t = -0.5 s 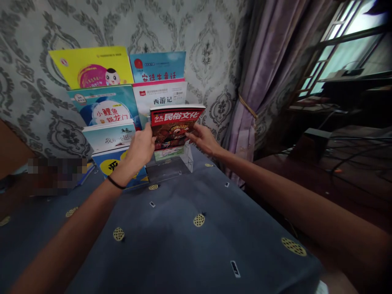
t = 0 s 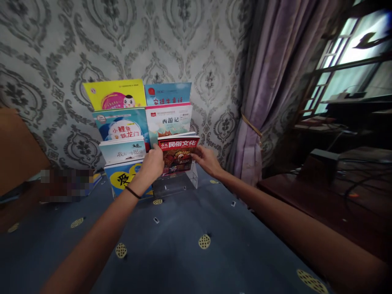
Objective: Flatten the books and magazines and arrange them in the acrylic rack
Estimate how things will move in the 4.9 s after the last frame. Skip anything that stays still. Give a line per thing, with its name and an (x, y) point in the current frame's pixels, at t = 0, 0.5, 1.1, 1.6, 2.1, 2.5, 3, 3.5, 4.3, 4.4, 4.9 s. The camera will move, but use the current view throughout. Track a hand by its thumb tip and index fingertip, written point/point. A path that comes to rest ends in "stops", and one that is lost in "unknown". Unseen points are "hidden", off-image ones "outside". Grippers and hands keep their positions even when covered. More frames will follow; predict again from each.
left hand: (158, 159)/(158, 151) (157, 159)/(159, 153) (159, 159)/(158, 150) (159, 159)/(157, 146) (159, 158)/(157, 147) (159, 159)/(157, 148) (161, 162)/(159, 151) (175, 169)/(175, 162) (171, 172)/(173, 165) stops
right hand: (190, 155)/(188, 152) (189, 154)/(189, 150) (187, 152)/(187, 151) (187, 151)/(187, 151) (189, 155)/(189, 148) (188, 156)/(190, 149) (187, 156)/(190, 148) (187, 156)/(191, 148) (180, 168)/(175, 165) stops

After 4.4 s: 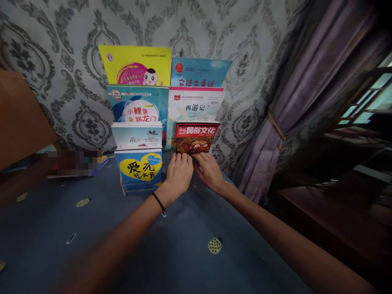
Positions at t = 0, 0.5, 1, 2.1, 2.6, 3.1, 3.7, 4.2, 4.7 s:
red folk culture book: (195, 142) (199, 143) (202, 143) (201, 149) (199, 148) stops
left hand: (186, 167)/(188, 159) (186, 167)/(188, 160) (180, 181)/(186, 168) (174, 198)/(180, 185) (188, 164)/(175, 142) unknown
right hand: (195, 163)/(190, 159) (195, 163)/(190, 159) (194, 163)/(189, 160) (198, 163)/(191, 161) (212, 151)/(215, 139) (209, 152)/(208, 141) (211, 156)/(208, 142) stops

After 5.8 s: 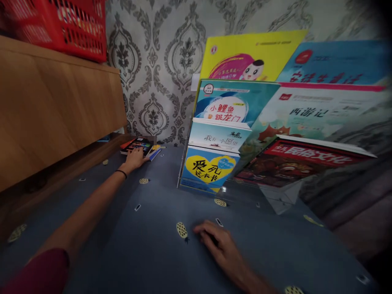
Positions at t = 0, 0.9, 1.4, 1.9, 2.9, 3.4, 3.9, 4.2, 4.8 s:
black and orange animal book with lion cover: (137, 146) (144, 151) (143, 168) (143, 198) (160, 236) (142, 238) (142, 235) (141, 230) (143, 225)
left hand: (148, 158)/(143, 150) (152, 161)/(146, 163) (143, 159)/(139, 152) (140, 182)/(135, 176) (152, 196)/(156, 199) (148, 197)/(154, 200) (123, 267)/(137, 246) (122, 269)/(137, 248) (125, 263)/(137, 251)
right hand: (200, 230)/(195, 237) (202, 230)/(195, 236) (202, 230)/(194, 236) (201, 231)/(193, 234) (138, 276)/(127, 263) (137, 263)/(129, 254) (148, 242)/(134, 242) (142, 253)/(130, 244) (142, 247)/(127, 238)

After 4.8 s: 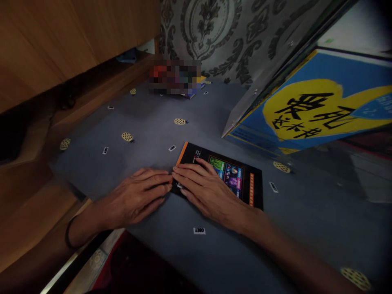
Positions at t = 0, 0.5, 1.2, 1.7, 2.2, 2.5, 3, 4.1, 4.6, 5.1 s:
black and orange animal book with lion cover: (219, 179) (220, 180) (222, 180) (220, 186) (221, 187) (221, 187) (221, 188) (219, 188) (217, 188) (220, 191)
left hand: (165, 197)/(176, 190) (168, 199)/(180, 186) (177, 186)/(188, 176) (173, 178)/(187, 173) (180, 170)/(193, 159) (189, 165)/(194, 155) (188, 159)/(195, 156) (195, 158)/(203, 154) (206, 162)/(212, 159) (218, 164)/(229, 160)
right hand: (181, 188)/(164, 176) (181, 187)/(170, 171) (180, 183)/(173, 163) (181, 176)/(179, 154) (182, 179)/(182, 148) (183, 175)/(187, 150) (188, 175)/(197, 149) (198, 178)/(210, 151) (210, 181)/(220, 154) (231, 186)/(237, 159)

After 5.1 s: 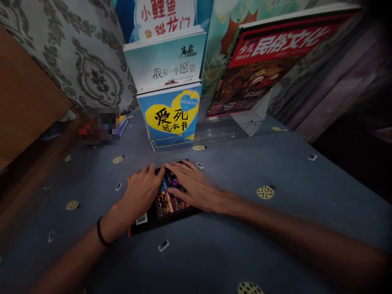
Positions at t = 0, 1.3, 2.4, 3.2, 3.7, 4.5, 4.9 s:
black and orange animal book with lion cover: (165, 197) (167, 197) (166, 194) (163, 214) outside (153, 218) (167, 207)
left hand: (154, 178)/(163, 168) (175, 174)/(193, 165) (189, 210)/(213, 209) (174, 263)/(167, 206) outside (129, 230)/(141, 212) (124, 190)/(127, 181)
right hand: (168, 188)/(161, 167) (195, 160)/(187, 149) (193, 162)/(185, 153) (179, 213)/(174, 186) outside/(194, 292) (173, 192)/(180, 184) (184, 190)/(180, 188)

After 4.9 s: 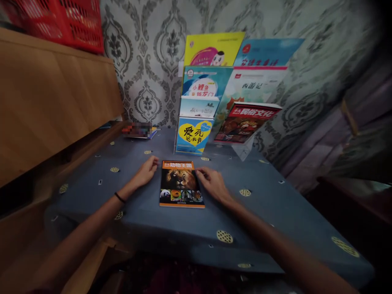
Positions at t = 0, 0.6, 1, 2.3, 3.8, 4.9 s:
left hand: (156, 166)/(158, 162) (157, 162)/(167, 155) (160, 165)/(170, 163) (179, 167)/(188, 166) (183, 189)/(203, 193) (165, 214)/(192, 208)
right hand: (195, 172)/(192, 173) (162, 181)/(160, 169) (164, 178)/(166, 164) (197, 157)/(190, 156) (195, 166)/(188, 169) (189, 201)/(184, 185)

